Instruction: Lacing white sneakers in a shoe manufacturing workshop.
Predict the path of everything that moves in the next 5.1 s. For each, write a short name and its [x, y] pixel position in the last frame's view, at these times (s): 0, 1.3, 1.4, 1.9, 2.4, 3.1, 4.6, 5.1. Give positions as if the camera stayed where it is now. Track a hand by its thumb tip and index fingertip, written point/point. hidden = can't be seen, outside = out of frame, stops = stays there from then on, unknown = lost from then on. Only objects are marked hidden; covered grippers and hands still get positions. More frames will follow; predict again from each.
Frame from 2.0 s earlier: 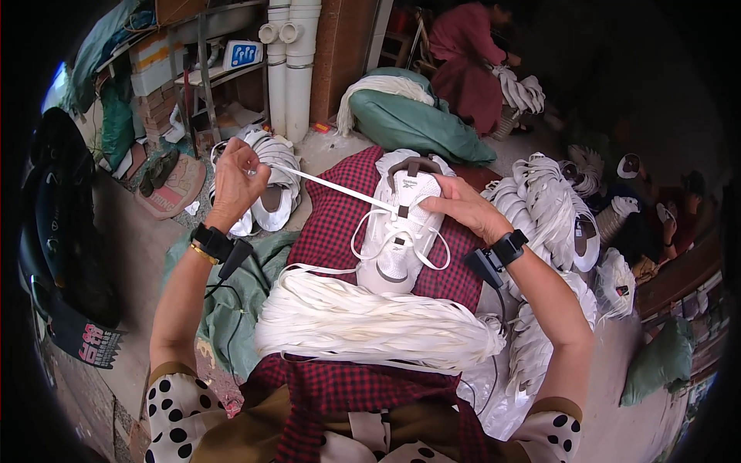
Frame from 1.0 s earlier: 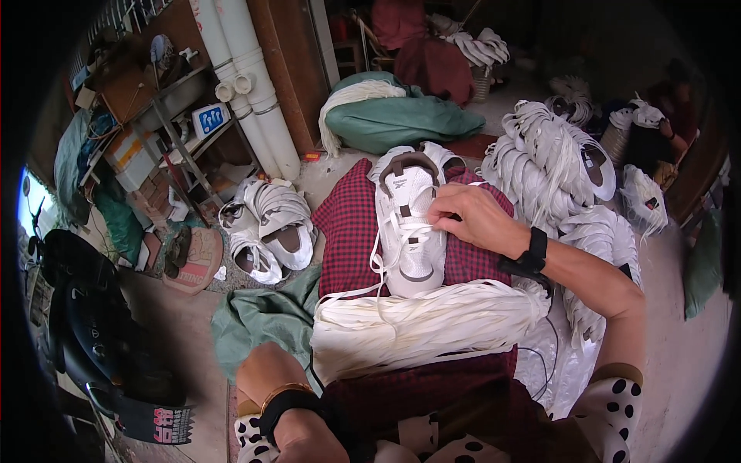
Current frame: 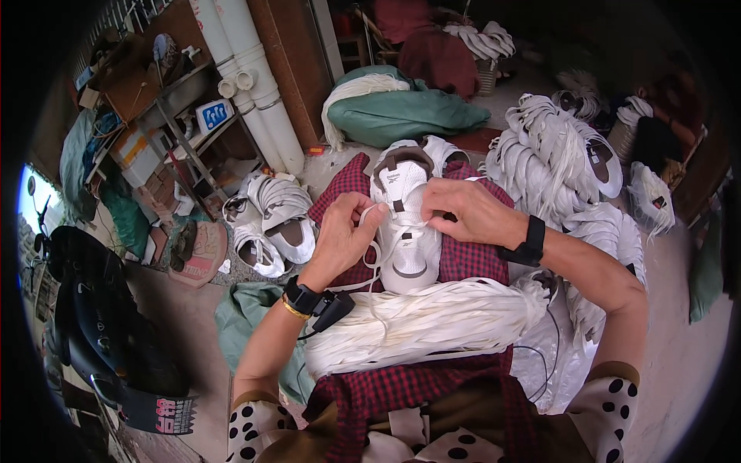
white shoelace: [402, 228] [423, 193] [443, 189] [406, 211] [406, 211] [405, 211] [399, 214] [405, 211]
left hand: [381, 209]/[371, 211] [391, 193]/[388, 176] [391, 190]/[389, 172] [389, 204]/[383, 193] [390, 182]/[390, 172] [379, 202]/[370, 196] [289, 181]/[293, 168] [377, 203]/[382, 196]
right hand: [437, 221]/[433, 214] [507, 147]/[516, 147] [549, 144]/[557, 146] [438, 174]/[435, 157] [425, 176]/[413, 165] [440, 201]/[448, 197] [493, 173]/[491, 169] [449, 185]/[452, 181]

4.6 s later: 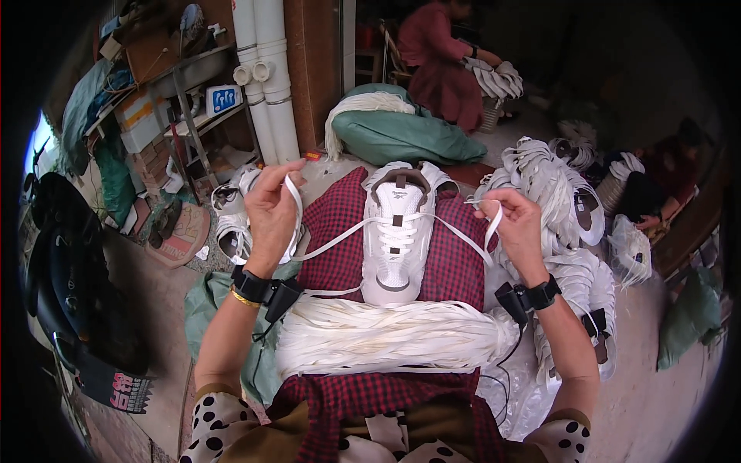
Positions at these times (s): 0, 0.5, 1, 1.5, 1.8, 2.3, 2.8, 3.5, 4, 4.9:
white shoelace: [397, 227] [399, 225] [400, 228] [397, 229] [397, 231] [400, 230] [416, 226] [405, 225] [407, 217] [399, 214]
left hand: [293, 178]/[300, 166] [371, 215]/[376, 209] [371, 219]/[374, 216] [367, 223]/[370, 216] [369, 218]/[370, 206] [368, 210]/[384, 200] [385, 214]/[377, 203] [452, 169]/[444, 172] [381, 137]/[393, 126] [328, 210]/[340, 196]
right hand: [486, 204]/[484, 200] [441, 209]/[445, 206] [433, 219]/[438, 217] [424, 221]/[425, 206] [432, 222]/[424, 206] [429, 211]/[424, 215] [417, 118]/[415, 135] [448, 123]/[433, 131] [452, 163]/[439, 171] [483, 213]/[481, 207]

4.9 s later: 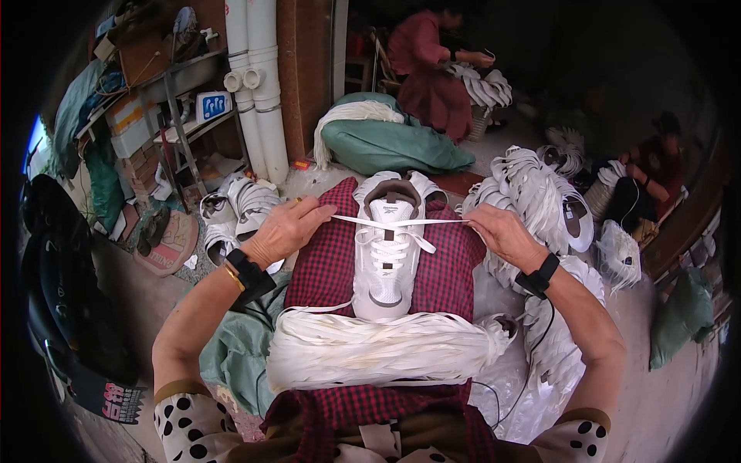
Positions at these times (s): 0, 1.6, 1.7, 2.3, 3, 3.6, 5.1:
left hand: [318, 222]/[329, 209] [346, 209]/[346, 204] [351, 210]/[353, 206] [362, 218]/[361, 217] [362, 221]/[360, 217] [365, 219]/[377, 211] [365, 198]/[355, 224]
right hand: [473, 225]/[471, 220] [479, 217]/[472, 210] [468, 215]/[462, 209] [425, 217]/[424, 217] [421, 225]/[415, 212] [428, 229]/[413, 216] [391, 209]/[394, 193]

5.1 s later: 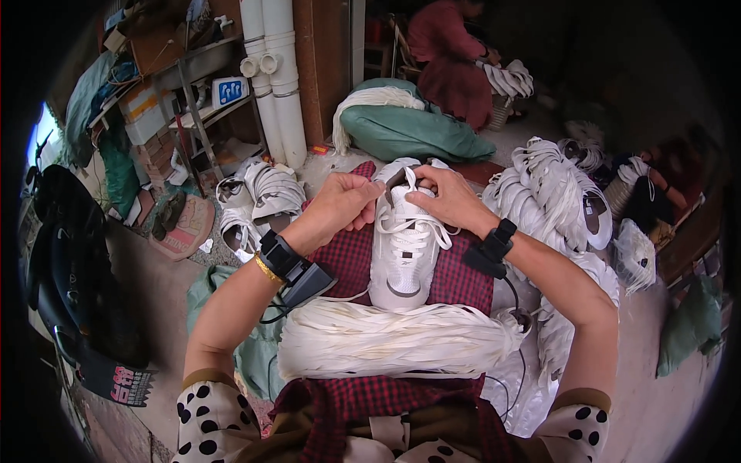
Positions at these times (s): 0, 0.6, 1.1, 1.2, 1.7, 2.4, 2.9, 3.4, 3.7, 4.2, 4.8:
white sneaker upper: [406, 238] [402, 240] [432, 203] [417, 227] [413, 237] [509, 172] [474, 175] [429, 245] hidden hidden hidden
white sneaker upper: hidden hidden [386, 286] [386, 286] [386, 286] [470, 188] [426, 212] hidden hidden hidden hidden
stack of unlaced white sneaker uppers: hidden hidden hidden hidden hidden [397, 251] [333, 128] [379, 214] [409, 240] [401, 234] [406, 231]
white shoelace: [410, 227] [406, 227] [460, 189] [442, 207] [433, 227] [538, 172] [499, 170] [435, 244] hidden hidden hidden
left hand: [385, 185]/[374, 211] [369, 173]/[376, 184] unknown
right hand: [411, 197]/[414, 181] [407, 199]/[409, 181] [465, 158]/[451, 161] [442, 173]/[437, 175] [428, 207]/[429, 194] [539, 159]/[529, 147] [503, 151]/[496, 137] [437, 209]/[421, 191] [431, 210]/[435, 186] [418, 210]/[428, 189] [518, 329]/[516, 325]

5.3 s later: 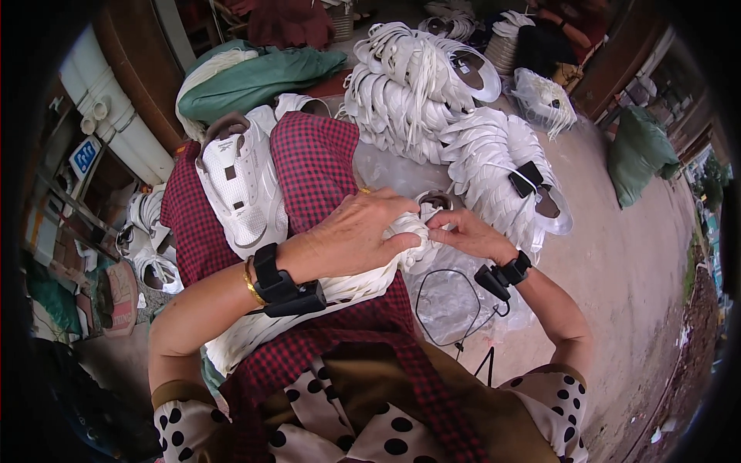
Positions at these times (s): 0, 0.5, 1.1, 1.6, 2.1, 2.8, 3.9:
white shoelace: [426, 228] [548, 227] [412, 161] [316, 119] [287, 199] [276, 189] [263, 196]
left hand: [409, 241]/[412, 211] [403, 260]/[417, 235] [389, 142]/[405, 127] [156, 182]/[177, 210] [252, 182]/[252, 195] unknown
right hand: [432, 236]/[428, 233] [678, 206]/[673, 211] [408, 150]/[421, 170] [488, 84]/[500, 94] [261, 157]/[247, 146] [271, 194]/[271, 191] [262, 204]/[266, 201]

